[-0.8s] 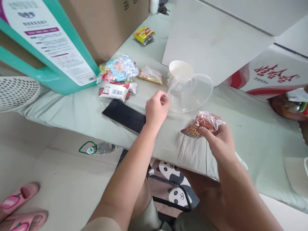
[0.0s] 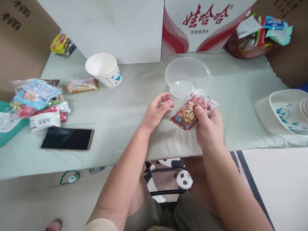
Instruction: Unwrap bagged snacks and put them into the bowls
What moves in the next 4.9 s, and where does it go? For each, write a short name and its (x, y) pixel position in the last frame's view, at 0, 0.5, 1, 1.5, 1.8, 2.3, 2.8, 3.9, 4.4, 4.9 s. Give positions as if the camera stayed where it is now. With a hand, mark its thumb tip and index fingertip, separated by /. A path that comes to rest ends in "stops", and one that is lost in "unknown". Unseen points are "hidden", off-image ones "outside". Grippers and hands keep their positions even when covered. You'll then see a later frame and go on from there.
brown cookie packet: (192, 112) (159, 109) (154, 106) (157, 106) (161, 109) (158, 104) (147, 100) (167, 110) (165, 120) (165, 107)
clear plastic wrap: (198, 105) (161, 104) (154, 103) (157, 104) (162, 105) (159, 101) (147, 97) (169, 107) (184, 109) (166, 86)
white utility knife: (204, 132) (204, 132) (191, 122) (181, 129) (173, 135) (168, 142) (161, 144) hidden (190, 123) (190, 123)
left hand: (173, 101)/(171, 95) (154, 108)/(155, 98) (149, 108)/(137, 89) (161, 114)/(155, 100) (164, 119)/(161, 105) (156, 117)/(152, 101) (143, 105)/(133, 90) (169, 131)/(165, 101) (159, 130)/(165, 112) (161, 115)/(160, 105)
right hand: (193, 105)/(195, 102) (175, 112)/(166, 108) (187, 124)/(188, 117) (177, 121)/(177, 122) (168, 116)/(167, 125) (159, 125)/(159, 132) (153, 132)/(154, 140) (170, 123)/(170, 126) (204, 101)/(206, 104) (164, 129)/(165, 127)

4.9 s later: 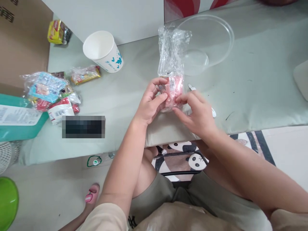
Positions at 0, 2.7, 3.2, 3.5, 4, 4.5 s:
brown cookie packet: (172, 90) (165, 99) (170, 105) (169, 105) (167, 104) (167, 104)
clear plastic wrap: (172, 65) (167, 87) (171, 89) (170, 89) (166, 93) (168, 92)

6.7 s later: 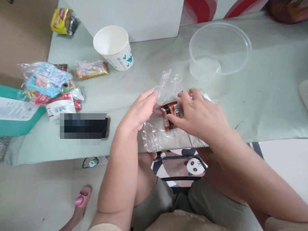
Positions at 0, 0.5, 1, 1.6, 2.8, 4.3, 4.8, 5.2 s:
brown cookie packet: (171, 115) (184, 113) (212, 98) (244, 45) (218, 60) stops
clear plastic wrap: (161, 112) (152, 103) (156, 96) (163, 106) (169, 109) (172, 95) (170, 98) (164, 100)
left hand: (158, 93)/(156, 100) (140, 80)/(140, 91) (123, 80)/(121, 90) (139, 87)/(134, 93) (147, 87)/(143, 94) (132, 78)/(135, 82) (140, 86)/(128, 74) (136, 86)/(118, 72)
right hand: (169, 113)/(180, 102) (181, 113)/(177, 101) (214, 98)/(214, 79) (264, 40)/(269, 28) (224, 71)/(227, 58) (216, 85)/(217, 94) (213, 92)/(223, 73) (202, 98)/(200, 82)

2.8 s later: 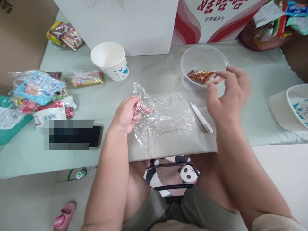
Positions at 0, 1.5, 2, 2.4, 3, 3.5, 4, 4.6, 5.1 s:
clear plastic wrap: (163, 117) (166, 105) (162, 109) (155, 112) (159, 116) (161, 113) (159, 111) (160, 117) (161, 118)
left hand: (141, 99)/(137, 105) (127, 91)/(130, 94) (134, 99)/(124, 87) (131, 99)/(114, 87) (124, 95)/(119, 93) (135, 106)/(131, 94) (130, 101)/(124, 103) (129, 90)/(123, 96) (144, 95)/(135, 98)
right hand: (207, 87)/(209, 78) (201, 99)/(203, 106) (199, 105)/(207, 89) (190, 110)/(188, 96) (203, 101)/(202, 101) (196, 108)/(203, 92) (196, 109)/(199, 106) (187, 118)/(193, 99) unknown

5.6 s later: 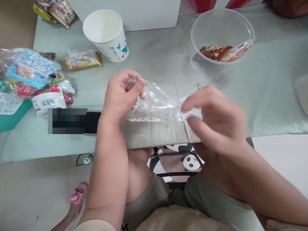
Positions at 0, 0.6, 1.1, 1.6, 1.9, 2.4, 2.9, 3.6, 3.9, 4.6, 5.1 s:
clear plastic wrap: (159, 105) (181, 66) (184, 85) (182, 84) (177, 87) (182, 81) (183, 83) (178, 90) (177, 83) (177, 111) (170, 96)
left hand: (147, 76)/(141, 83) (121, 55)/(141, 75) (167, 94)/(166, 90) (175, 101)/(173, 99) (169, 89)/(168, 89) (162, 88)/(149, 63) (162, 88)/(153, 84) (162, 99)/(162, 86) (159, 96)/(166, 77) (162, 86)/(156, 77) (164, 93)/(152, 74)
right hand: (188, 119)/(185, 113) (179, 87)/(189, 95) (186, 82)/(194, 102) (186, 84)/(192, 102) (180, 92)/(183, 94) (191, 93)/(209, 69) (195, 94)/(211, 70) (193, 95)/(208, 66) (187, 101)/(189, 77) (191, 98)/(197, 103) (177, 103)/(180, 101)

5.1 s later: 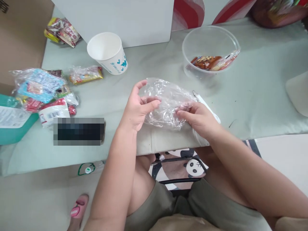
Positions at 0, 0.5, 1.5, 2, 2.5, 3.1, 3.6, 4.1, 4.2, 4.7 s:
clear plastic wrap: (167, 104) (174, 106) (170, 108) (172, 107) (175, 109) (148, 91) hidden hidden hidden hidden
white paper bowl with teal print: (107, 53) (107, 53) (107, 53) (107, 53) (107, 53) (107, 53) (101, 55) (143, 58) (150, 57) (121, 79)
left hand: (162, 102)/(150, 85) (163, 105)/(159, 99) (170, 108)/(173, 96) (171, 108)/(174, 100) (171, 111)/(172, 97) (137, 97)/(140, 88) (92, 85)/(103, 76) (91, 86)/(104, 72) (89, 87)/(103, 73) (71, 97)/(80, 100)
right hand: (175, 111)/(178, 108) (187, 104)/(184, 102) (173, 115)/(170, 112) (174, 113)/(178, 102) (176, 108)/(179, 104) (147, 96)/(154, 96) (108, 46)/(112, 48) (154, 53)/(153, 43) (162, 46)/(162, 38) (93, 62)/(88, 51)

